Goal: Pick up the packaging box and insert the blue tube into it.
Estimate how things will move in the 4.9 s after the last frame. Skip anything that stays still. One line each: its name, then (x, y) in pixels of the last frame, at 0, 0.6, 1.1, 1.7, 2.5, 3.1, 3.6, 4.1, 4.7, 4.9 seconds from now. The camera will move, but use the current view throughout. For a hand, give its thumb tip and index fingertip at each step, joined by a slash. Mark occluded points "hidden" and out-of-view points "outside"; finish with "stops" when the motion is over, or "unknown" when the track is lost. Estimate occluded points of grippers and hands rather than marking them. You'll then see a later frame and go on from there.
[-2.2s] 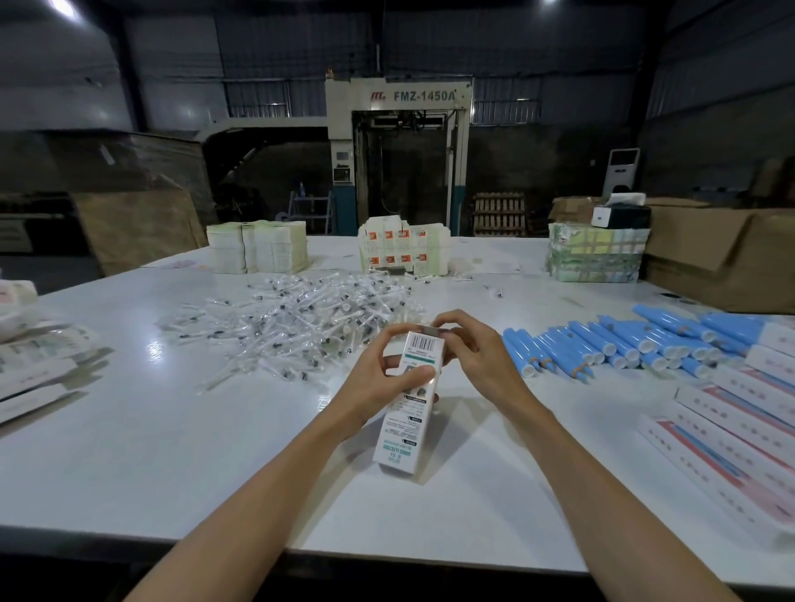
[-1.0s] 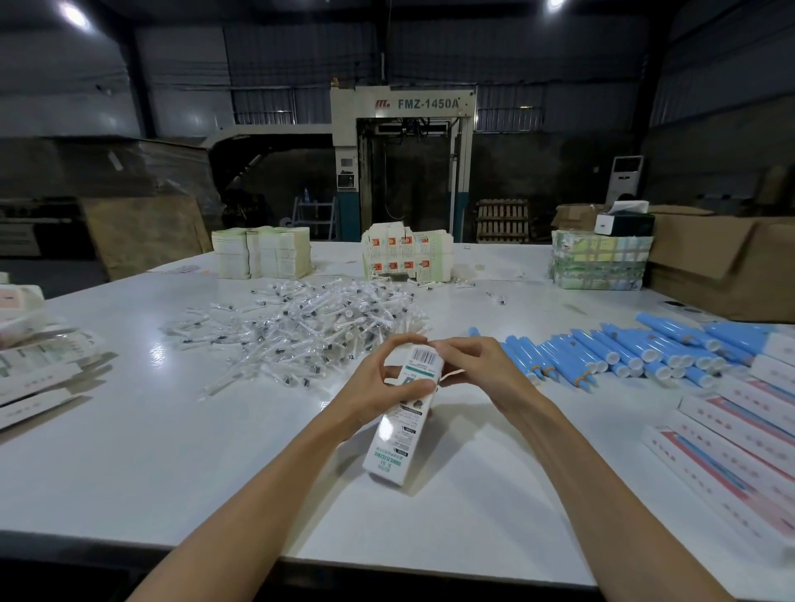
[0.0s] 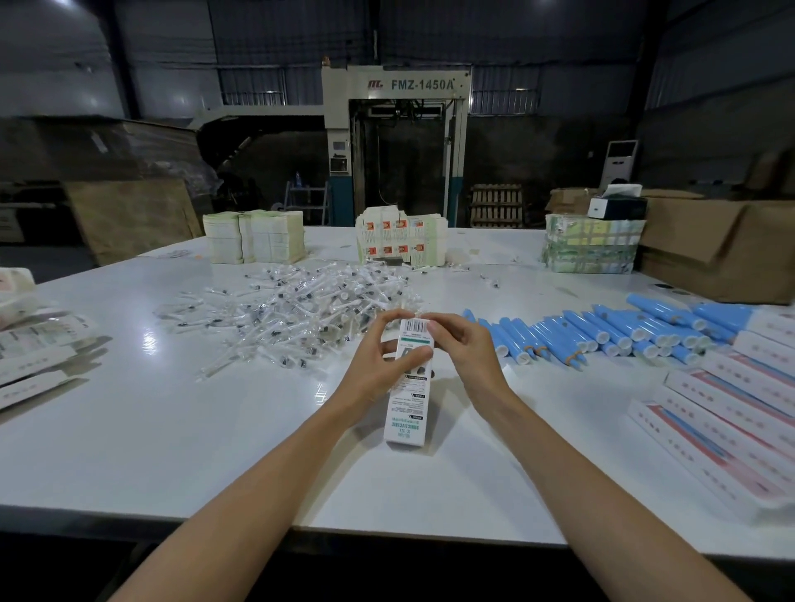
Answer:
white and pink packaging box: (411, 381) (432, 370) (601, 301) outside outside hidden hidden hidden hidden hidden
white and pink packaging box: (27, 390) (27, 390) (27, 390) (27, 390) (27, 390) (27, 390) (18, 413) (77, 436) (340, 350) (398, 344)
left hand: (432, 347)/(411, 315) (427, 335)/(405, 308) (439, 383)/(445, 359) (426, 384)/(443, 380) (435, 374)/(432, 376) (133, 366)/(126, 342) (14, 412)/outside (100, 412)/(62, 384) (335, 310)/(330, 314) (385, 317)/(391, 314)
right hand: (429, 326)/(423, 317) (431, 326)/(410, 337) (571, 289)/(575, 274) (790, 311)/outside (470, 341)/(473, 352) (451, 372)/(446, 375) (450, 373)/(440, 372) (449, 376)/(439, 376) (449, 378)/(441, 380) (465, 350)/(459, 351)

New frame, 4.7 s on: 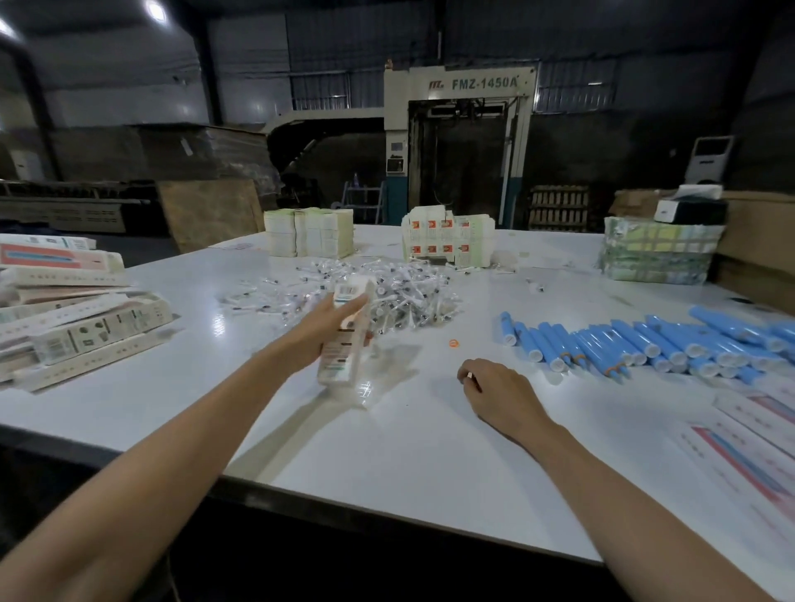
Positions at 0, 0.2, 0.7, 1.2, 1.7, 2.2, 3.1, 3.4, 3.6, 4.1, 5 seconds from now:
white and pink packaging box: (347, 333) (416, 337) (429, 357) (428, 362) (428, 365) (426, 370) (372, 338) (385, 341) (401, 347) (414, 357) (416, 357)
blue tube with white cap: (548, 349) (548, 349) (520, 333) (526, 358) (470, 255) (467, 280) hidden hidden hidden hidden hidden
clear wrapped syringe applicator: hidden hidden hidden hidden hidden hidden hidden hidden (450, 359) (455, 238) (445, 281)
left hand: (366, 302)/(362, 305) (414, 312)/(420, 310) (445, 332)/(441, 326) (448, 337)/(448, 326) (449, 338)/(452, 326) (452, 340)/(455, 328) (384, 307)/(395, 313) (400, 316)/(406, 315) (416, 325)/(418, 314) (434, 328)/(435, 323) (436, 330)/(437, 321)
right hand: (474, 377)/(466, 379) (494, 351)/(488, 352) (533, 349)/(524, 335) (542, 371)/(539, 377) (464, 261)/(488, 250) (465, 274)/(479, 254) (378, 340)/(371, 357) (413, 356)/(401, 355) (465, 376)/(455, 359) (450, 244)/(464, 231) (447, 275)/(452, 265)

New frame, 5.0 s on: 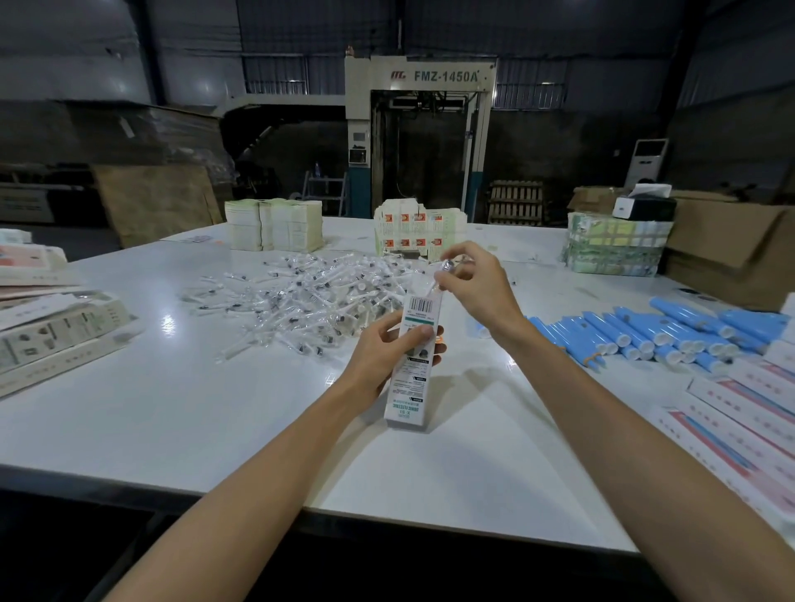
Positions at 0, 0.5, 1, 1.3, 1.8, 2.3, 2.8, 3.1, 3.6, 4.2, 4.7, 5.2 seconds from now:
white and pink packaging box: (415, 356) (412, 355) (409, 353) (413, 356) (419, 368) (424, 382) (420, 379) (420, 382) (422, 382) (418, 371) (421, 375) (436, 367)
left hand: (431, 327)/(429, 318) (436, 327)/(427, 310) (427, 322)/(424, 309) (429, 323)/(398, 282) (433, 328)/(423, 303) (443, 345)/(437, 319) (444, 341)/(427, 309) (444, 348)/(428, 315) (446, 350)/(426, 314) (438, 335)/(418, 303) (438, 335)/(419, 309) (432, 332)/(408, 307)
right hand: (439, 271)/(444, 261) (433, 261)/(435, 250) (422, 294)/(416, 280) (430, 313)/(432, 290) (433, 320)/(427, 313) (451, 317)/(442, 326) (455, 300)/(430, 305) (450, 303)/(437, 312) (446, 316)/(439, 315) (432, 321)/(433, 305) (434, 323)/(431, 310) (442, 320)/(413, 335)

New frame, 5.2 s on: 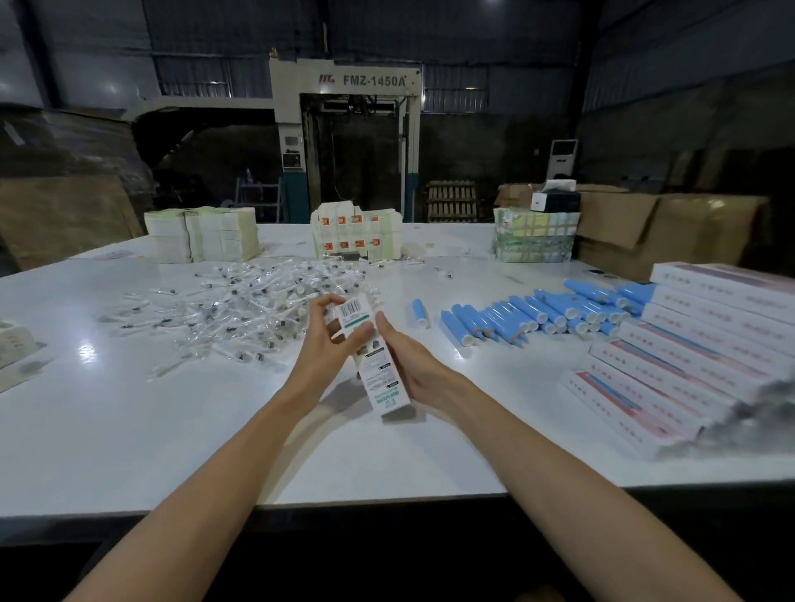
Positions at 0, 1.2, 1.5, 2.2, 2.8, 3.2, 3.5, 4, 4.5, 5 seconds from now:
white and pink packaging box: (371, 355) (761, 251) (773, 271) (787, 275) hidden hidden hidden hidden hidden hidden
white and pink packaging box: outside outside outside outside outside outside outside (87, 320) (313, 342) (379, 371)
left hand: (369, 325)/(344, 304) (389, 375)/(402, 371) (389, 377)/(401, 376) (387, 373)/(395, 372) (232, 349)/(234, 343) outside outside (31, 383)/(10, 348) (310, 359)/(311, 316) (401, 334)/(384, 340)
right hand: (376, 312)/(351, 330) (694, 251)/(720, 243) (705, 264)/(731, 253) (491, 269)/(495, 279) (384, 342)/(392, 351) (379, 345)/(395, 364) (376, 347)/(392, 363) (375, 348)/(390, 364) (364, 329)/(358, 345) (403, 334)/(394, 340)

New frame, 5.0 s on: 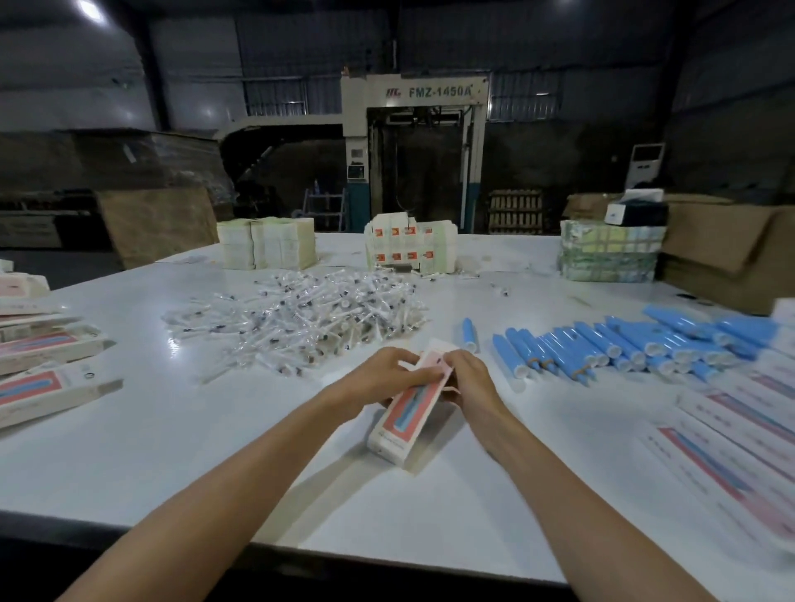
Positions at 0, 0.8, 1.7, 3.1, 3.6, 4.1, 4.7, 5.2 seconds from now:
white and pink packaging box: (414, 403) (393, 375) (399, 385) hidden (343, 348) (372, 352) (399, 380) (399, 379)
blue tube with white cap: (468, 334) (464, 330) (472, 266) hidden hidden hidden hidden hidden
clear wrapped syringe applicator: hidden hidden hidden hidden hidden (442, 322) (428, 283) hidden
left hand: (442, 363)/(424, 366) (408, 343)/(402, 342) (416, 343)/(403, 333) unknown
right hand: (446, 361)/(436, 367) (476, 349)/(468, 347) (469, 258)/(505, 244) unknown

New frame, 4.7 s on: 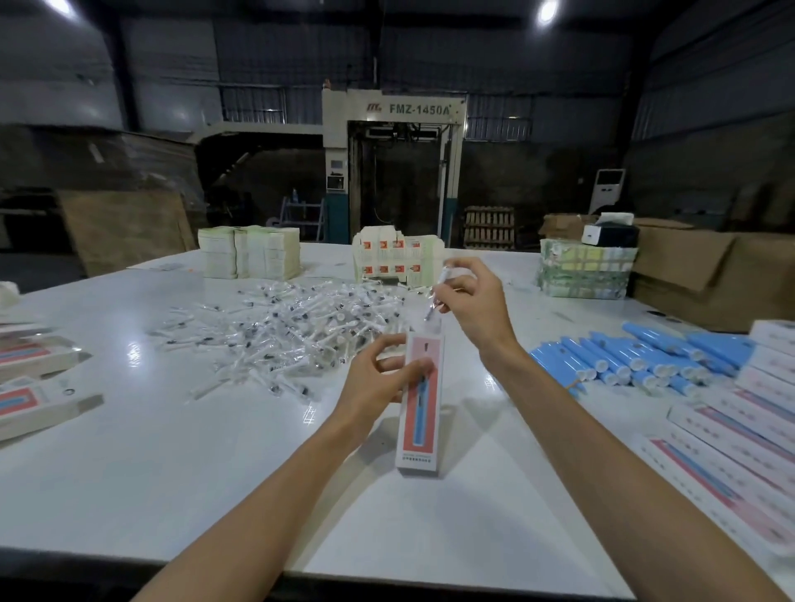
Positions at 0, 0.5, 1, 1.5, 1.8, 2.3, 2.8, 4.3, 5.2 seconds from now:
white and pink packaging box: (421, 397) (421, 396) (420, 398) (419, 408) (423, 418) (421, 421) (420, 420) (410, 410) (437, 408)
left hand: (427, 355)/(410, 340) (429, 354)/(403, 330) (427, 351)/(403, 317) (429, 358)/(419, 333) (439, 366)/(430, 339) (439, 371)/(431, 344) (441, 367)/(428, 339) (426, 358)/(415, 331) (427, 365)/(405, 349)
right hand: (438, 286)/(445, 266) (424, 323)/(418, 325) (432, 342)/(435, 323) (434, 352)/(427, 351) (461, 335)/(454, 334) (455, 346)/(440, 339) (444, 344)/(436, 345) (438, 350)/(433, 341) (438, 353)/(429, 351)

